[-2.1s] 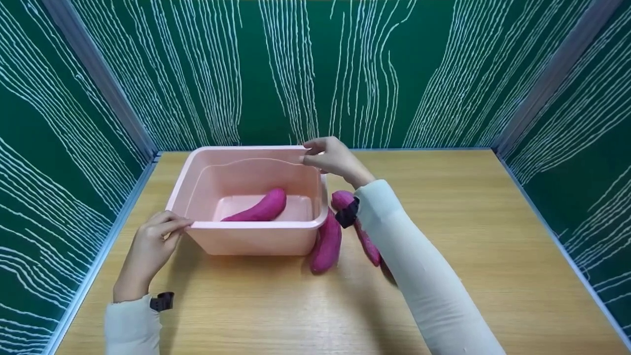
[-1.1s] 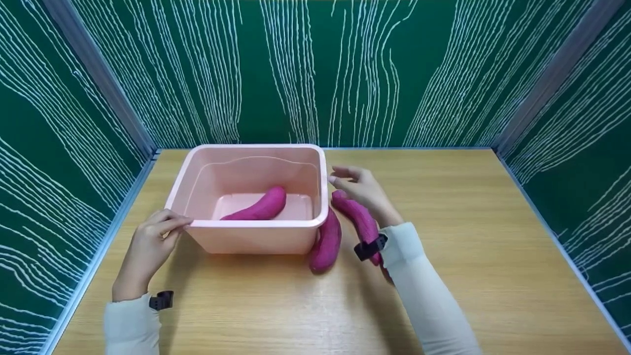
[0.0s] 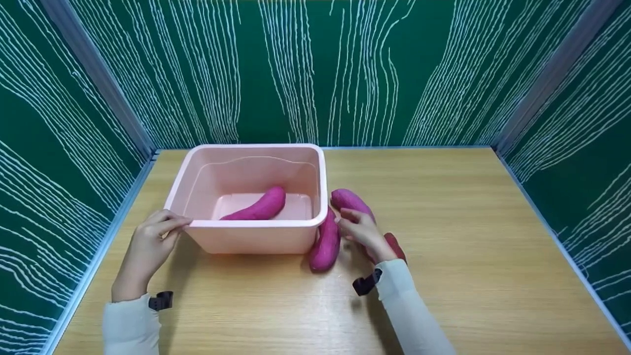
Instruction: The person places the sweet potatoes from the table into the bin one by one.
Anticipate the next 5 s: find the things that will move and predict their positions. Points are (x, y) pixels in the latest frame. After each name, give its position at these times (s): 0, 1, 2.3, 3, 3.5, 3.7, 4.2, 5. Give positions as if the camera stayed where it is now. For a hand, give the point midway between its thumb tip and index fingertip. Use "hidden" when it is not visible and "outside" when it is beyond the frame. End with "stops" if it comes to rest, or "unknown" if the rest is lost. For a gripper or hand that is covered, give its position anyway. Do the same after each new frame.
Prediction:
magenta sweet potato with bulbous end: (328, 236) (328, 236) (329, 236) (329, 238) (331, 234) (333, 232) (338, 224) (346, 210)
right hand: (351, 212) (346, 224) (346, 225) (346, 227) (348, 222) (350, 221) (355, 215) (364, 203)

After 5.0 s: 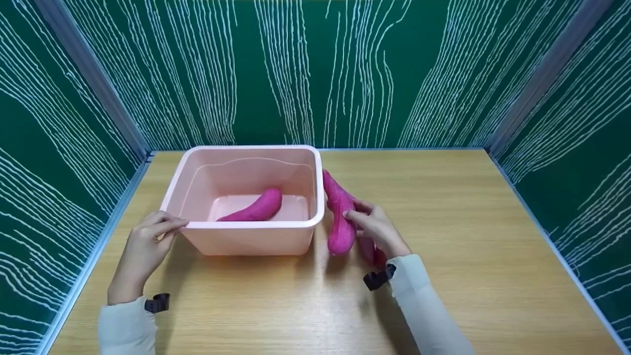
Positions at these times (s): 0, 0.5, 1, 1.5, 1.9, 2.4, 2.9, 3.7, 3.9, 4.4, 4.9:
magenta sweet potato with bulbous end: (342, 210) (348, 197) (351, 185) (349, 176) (344, 171) (333, 163) (321, 159) (295, 155) (290, 155) (280, 157) (275, 159)
right hand: (360, 204) (367, 192) (368, 180) (365, 171) (357, 164) (347, 156) (335, 151) (308, 148) (303, 149) (293, 151) (288, 153)

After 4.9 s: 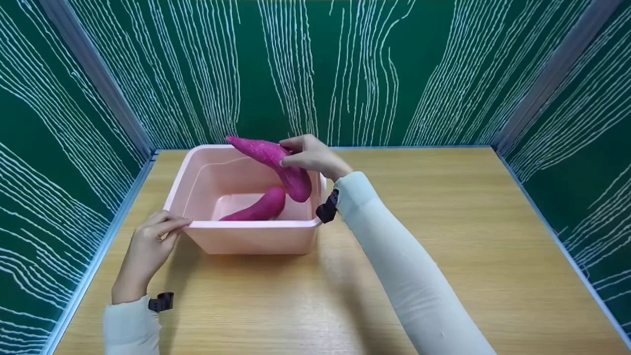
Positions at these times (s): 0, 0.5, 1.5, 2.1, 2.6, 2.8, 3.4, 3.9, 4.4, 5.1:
magenta sweet potato with bulbous end: (278, 159) (276, 165) (273, 176) (264, 213) stops
right hand: (291, 152) (287, 159) (283, 170) (287, 171) (286, 171) (287, 170) (293, 164) (310, 155) (337, 152) (365, 166)

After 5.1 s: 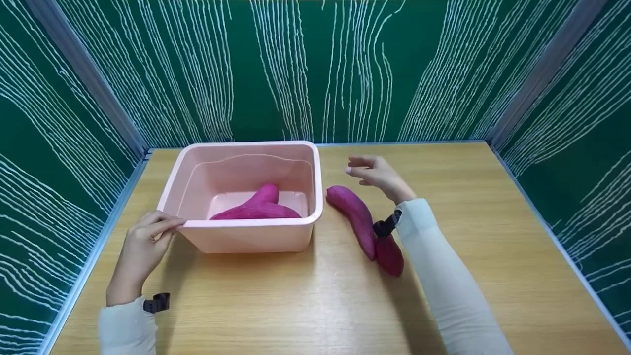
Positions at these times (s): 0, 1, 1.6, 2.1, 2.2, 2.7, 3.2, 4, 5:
right hand: (360, 162) (375, 185) (372, 197) (370, 204) stops

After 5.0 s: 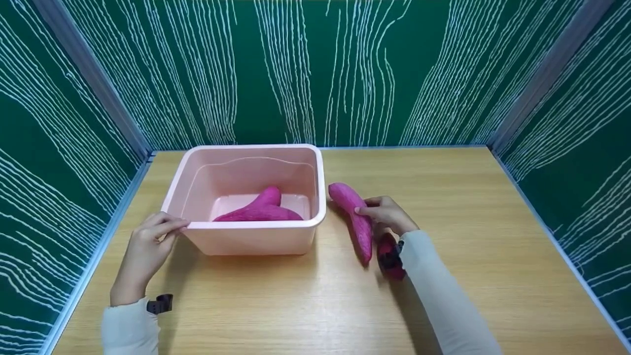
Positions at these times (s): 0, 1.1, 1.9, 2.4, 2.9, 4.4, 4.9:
curved magenta sweet potato with pointed tip: (358, 214) (359, 194) (359, 183) (359, 176) (354, 171) (319, 158) (306, 157)
right hand: (372, 205) (369, 185) (370, 174) (369, 169) (362, 161) (328, 149) (314, 149)

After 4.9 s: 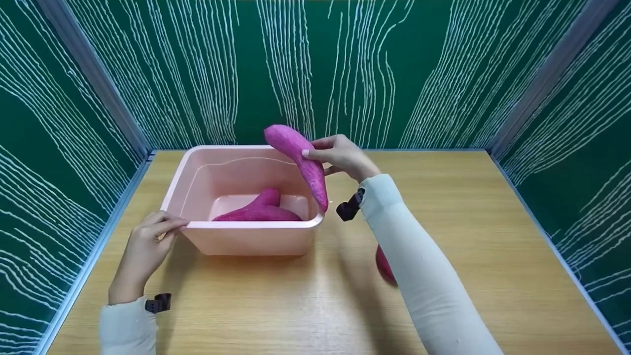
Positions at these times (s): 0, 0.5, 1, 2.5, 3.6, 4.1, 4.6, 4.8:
curved magenta sweet potato with pointed tip: (307, 158) (295, 158) (285, 161) (257, 185) stops
right hand: (315, 150) (303, 151) (294, 153) (289, 158) (294, 153) (307, 146) (335, 147) (347, 149)

